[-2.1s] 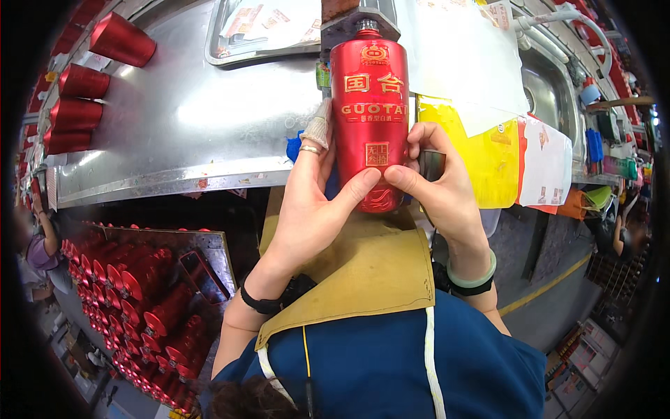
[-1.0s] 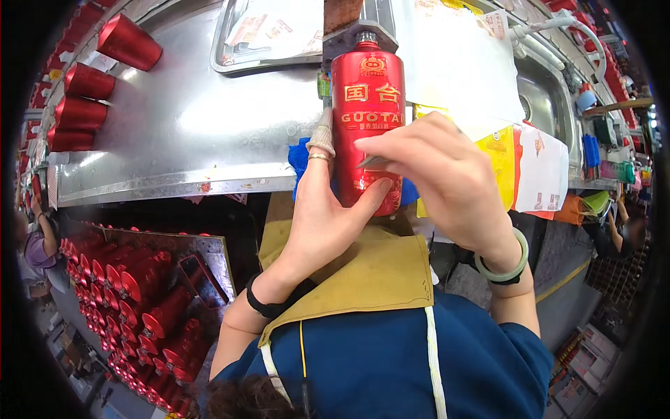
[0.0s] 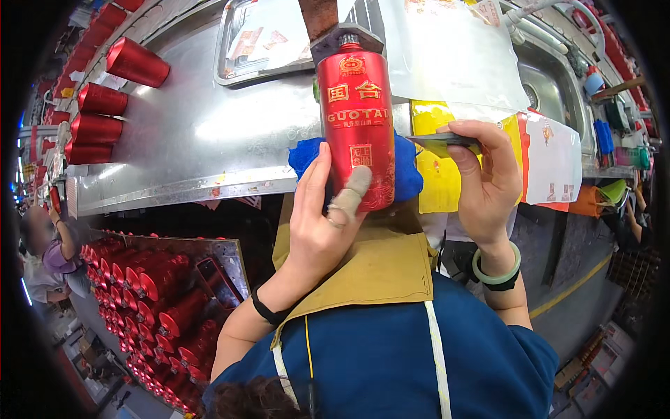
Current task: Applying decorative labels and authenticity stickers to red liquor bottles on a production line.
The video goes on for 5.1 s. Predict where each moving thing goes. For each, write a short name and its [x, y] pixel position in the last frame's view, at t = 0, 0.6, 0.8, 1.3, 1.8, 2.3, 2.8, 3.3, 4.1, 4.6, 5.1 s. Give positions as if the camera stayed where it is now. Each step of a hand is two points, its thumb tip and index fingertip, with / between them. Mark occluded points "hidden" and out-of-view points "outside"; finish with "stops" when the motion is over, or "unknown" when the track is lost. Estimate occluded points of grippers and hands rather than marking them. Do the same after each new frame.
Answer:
red liquor bottle: [357, 126] [357, 124] [355, 125] [356, 124] [355, 124] [355, 124] [356, 125] [349, 122] [372, 121] [357, 121] [356, 125]
dark green scraper card: [442, 139] [430, 169] [425, 177] [419, 175] [410, 176] [410, 181] [433, 168] [446, 134] [391, 176] [355, 164] [376, 153]
left hand: [359, 200]/[367, 167] [352, 197]/[326, 141] [354, 159]/[331, 110] [360, 163]/[337, 116] [371, 172]/[338, 116] [359, 162]/[334, 113] [388, 220]/[355, 159] [376, 209]/[353, 152] [373, 189]/[342, 144] [363, 188]/[319, 140] [357, 195]/[321, 146]
right hand: [450, 144]/[452, 124] [431, 169]/[430, 152] [388, 183]/[395, 164] [380, 181]/[391, 167] [409, 174]/[412, 157] [382, 180]/[405, 160] [441, 156]/[435, 144] [459, 128]/[451, 110] [411, 182]/[394, 173] [392, 193]/[372, 185] [387, 158]/[381, 133]

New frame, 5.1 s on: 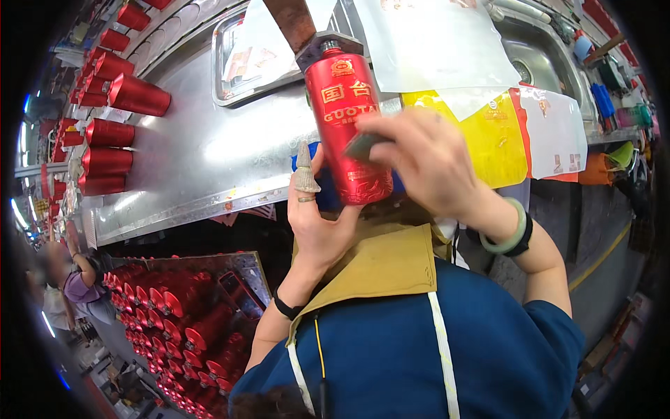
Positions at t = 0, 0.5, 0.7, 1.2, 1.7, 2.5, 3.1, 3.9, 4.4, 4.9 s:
dark green scraper card: [366, 147] [429, 107] [417, 111] [421, 120] [429, 122] [393, 103] [420, 91] [331, 77] [336, 65] [414, 42]
left hand: [360, 192]/[318, 149] [373, 196]/[371, 139] [367, 196]/[347, 156] [368, 194]/[333, 165] [374, 193]/[346, 161] [387, 179]/[329, 136] [385, 166]/[363, 114] [366, 194]/[324, 127] [364, 197]/[307, 128] [359, 179]/[312, 112]
right hand: [379, 150]/[367, 127] [434, 102]/[436, 79] [413, 107]/[424, 87] [417, 115]/[429, 99] [432, 117]/[444, 100] [394, 94]/[396, 76] [428, 82]/[424, 59] [357, 78]/[335, 67] [364, 69]/[343, 63] [420, 38]/[415, 15]

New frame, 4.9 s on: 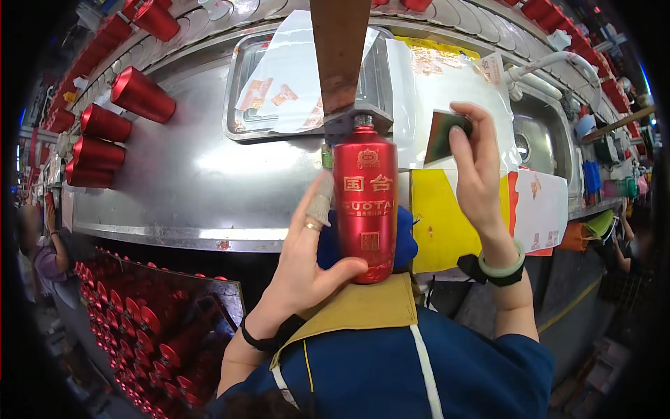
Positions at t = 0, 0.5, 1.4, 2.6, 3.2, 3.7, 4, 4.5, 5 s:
red liquor bottle: [365, 204] [366, 202] [368, 204] [374, 204] [374, 204] [396, 205] [393, 299] [206, 382] [221, 385]
dark green scraper card: [445, 135] [424, 192] [427, 193] [407, 247] [405, 253] [380, 263] [363, 269] [330, 281] [344, 282]
left hand: [368, 261]/[333, 185] [379, 217]/[354, 168] [372, 225]/[347, 177] [383, 229]/[369, 187] [386, 231]/[357, 185] [358, 178]/[349, 158] [319, 231]/[316, 204] [187, 396]/[184, 390] [213, 391]/[204, 396]
right hand: [453, 133]/[454, 107] [397, 188]/[399, 159] [411, 179]/[400, 156] [366, 260]/[402, 187] [367, 263]/[407, 192] [404, 266]/[432, 182] [338, 191]/[341, 123] [303, 291]/[281, 252] [317, 290]/[293, 256]

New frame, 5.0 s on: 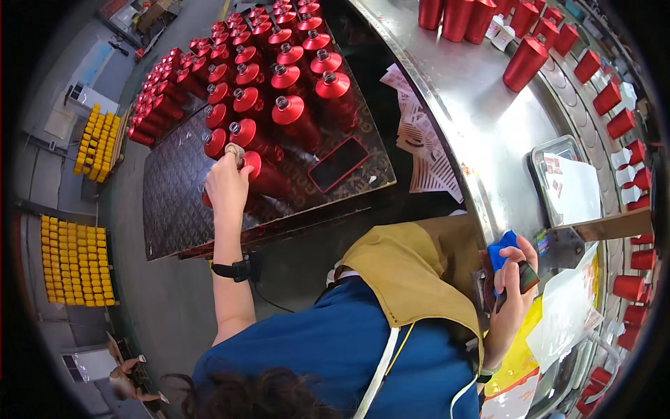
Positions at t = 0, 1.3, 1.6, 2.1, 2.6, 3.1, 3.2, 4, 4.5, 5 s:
red liquor bottle: [456, 18] [463, 20] [508, 62] [532, 284] [532, 272] [533, 271] [536, 271] [538, 270] [538, 269] [535, 274]
dark green scraper card: [521, 281] [535, 320] [537, 306] hidden hidden hidden hidden hidden hidden hidden
gold lettering decal: hidden hidden hidden hidden hidden hidden hidden [567, 306] [552, 342] [550, 362]
left hand: [250, 166]/[237, 155] [475, 29]/[462, 5] [512, 48]/[498, 23] [554, 267]/[543, 266] [548, 246]/[552, 220] [538, 220]/[535, 202] [536, 223]/[541, 202] [566, 209]/[570, 188] [534, 273]/[549, 238] [527, 288]/[546, 244]
right hand: [510, 264]/[519, 238] [535, 301]/[536, 300] [531, 285]/[538, 288] [488, 304]/[547, 297] [494, 290]/[543, 283] [493, 293]/[543, 285] [489, 307]/[542, 284] [553, 323]/[561, 307] [551, 346]/[546, 355] [547, 371]/[549, 372]

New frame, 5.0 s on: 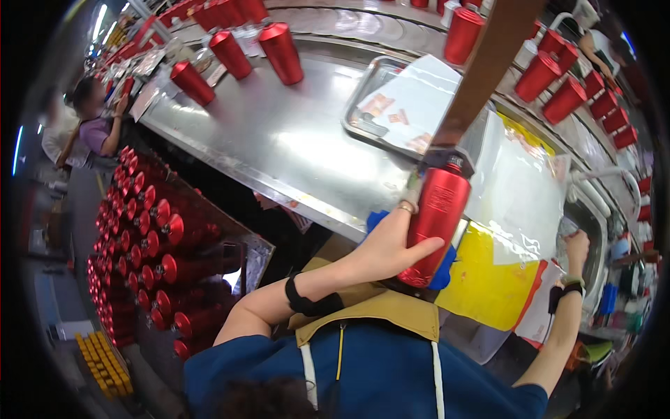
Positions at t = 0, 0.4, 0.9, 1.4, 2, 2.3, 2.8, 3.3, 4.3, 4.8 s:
dark green scraper card: hidden hidden hidden hidden [484, 202] [486, 202] [484, 185] [473, 227] [479, 215] [481, 215]
gold lettering decal: [567, 227] [531, 207] [504, 206] [481, 225] [445, 208] [446, 206] [445, 206] [440, 211] stops
left hand: [435, 244]/[424, 183] [435, 248]/[427, 182] [435, 247]/[431, 175] [433, 251]/[437, 182] [444, 222]/[439, 182] [443, 220]/[439, 180] [440, 223]/[437, 181] [432, 192]/[428, 166] [427, 186]/[424, 158] [382, 211]/[396, 172]
right hand: [571, 236]/[575, 235] [546, 207]/[548, 202] [521, 209]/[521, 203] [501, 224]/[499, 212] [465, 189]/[465, 186] [466, 187]/[466, 186] [473, 184]/[469, 174] [455, 208]/[463, 191] [463, 191]/[464, 181] [467, 192]/[465, 183]

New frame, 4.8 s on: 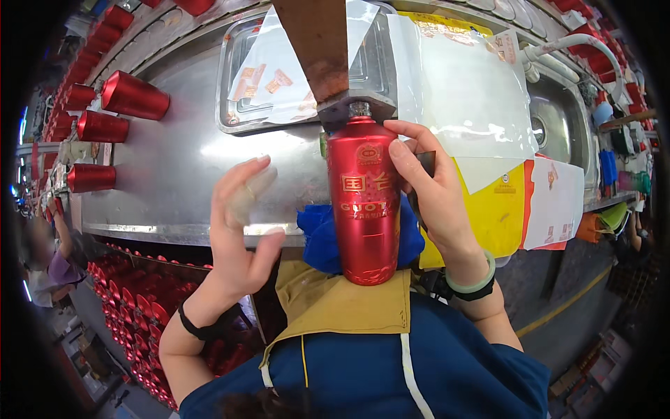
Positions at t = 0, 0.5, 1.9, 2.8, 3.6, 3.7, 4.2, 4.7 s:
dark green scraper card: [424, 164] [420, 157] [421, 162] [427, 134] [420, 186] stops
left hand: [296, 232]/[283, 182] [348, 147]/[346, 117] [353, 152]/[342, 120] [323, 159]/[341, 132] [343, 189]/[333, 144] [349, 194]/[332, 144] [356, 197]/[337, 148] [343, 164]/[338, 132]
right hand: [390, 147]/[384, 129] [379, 139]/[384, 127] [378, 152]/[381, 131] [437, 118]/[410, 99] [377, 192]/[391, 143] [378, 193]/[391, 143] [379, 191]/[390, 143] [376, 184]/[387, 142]

